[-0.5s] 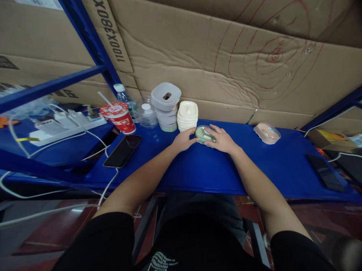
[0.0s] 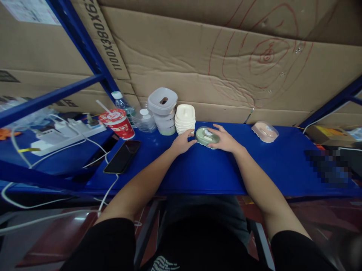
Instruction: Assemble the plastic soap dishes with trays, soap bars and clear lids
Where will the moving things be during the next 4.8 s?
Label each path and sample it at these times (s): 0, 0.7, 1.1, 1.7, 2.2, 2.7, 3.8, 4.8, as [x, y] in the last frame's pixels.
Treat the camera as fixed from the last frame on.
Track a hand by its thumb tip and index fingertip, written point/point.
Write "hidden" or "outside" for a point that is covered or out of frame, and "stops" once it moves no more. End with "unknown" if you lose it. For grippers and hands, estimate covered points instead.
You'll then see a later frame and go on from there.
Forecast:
green soap dish with clear lid: [206, 136] [238, 131] [245, 130] [266, 130] stops
cream plastic soap tray: [186, 112] [186, 112] [186, 112] [186, 112] [186, 112] [185, 112] [205, 150] [207, 154]
gray plastic soap dish: [162, 100] [162, 100] [162, 100] [162, 100] [162, 100] [162, 100] [162, 100] [209, 144]
left hand: [196, 141]/[194, 130] [197, 144]/[196, 133] [197, 144]/[196, 134] [197, 145]/[196, 134] [185, 129]/[181, 116] [184, 127]/[181, 116] [179, 119]/[169, 112] [200, 153]/[199, 140]
right hand: [208, 147]/[206, 129] [216, 134]/[220, 121] [222, 130]/[227, 119] [243, 125]/[250, 122] [217, 137]/[218, 130] unknown

